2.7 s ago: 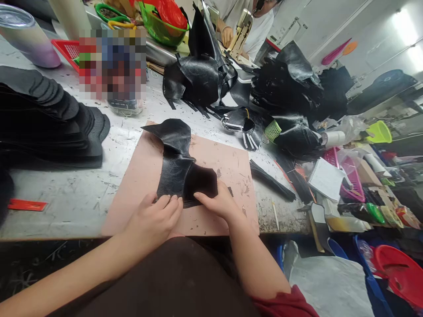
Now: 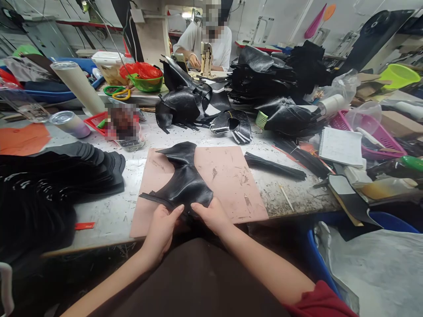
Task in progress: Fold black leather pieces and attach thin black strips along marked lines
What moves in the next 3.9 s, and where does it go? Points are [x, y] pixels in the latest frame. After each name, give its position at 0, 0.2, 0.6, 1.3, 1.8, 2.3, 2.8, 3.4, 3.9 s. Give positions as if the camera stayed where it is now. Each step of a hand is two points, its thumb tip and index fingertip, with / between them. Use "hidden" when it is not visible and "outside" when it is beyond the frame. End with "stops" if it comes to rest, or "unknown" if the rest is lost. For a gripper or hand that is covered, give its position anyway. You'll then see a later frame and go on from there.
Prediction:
left hand: [188, 203]/[183, 197] [188, 202]/[182, 196] [191, 196]/[181, 187] [198, 198]/[195, 195] [202, 203]/[197, 202] [203, 201]/[200, 199] [208, 204]/[202, 199] [205, 206]/[203, 200] [204, 201]/[199, 199]
right hand: [192, 204]/[192, 203] [192, 203]/[191, 201] [197, 198]/[198, 200] [200, 196]/[201, 192] [201, 198]/[203, 194] [201, 198]/[206, 199] [200, 198]/[205, 199] [207, 207]/[206, 200] [203, 203]/[207, 203]

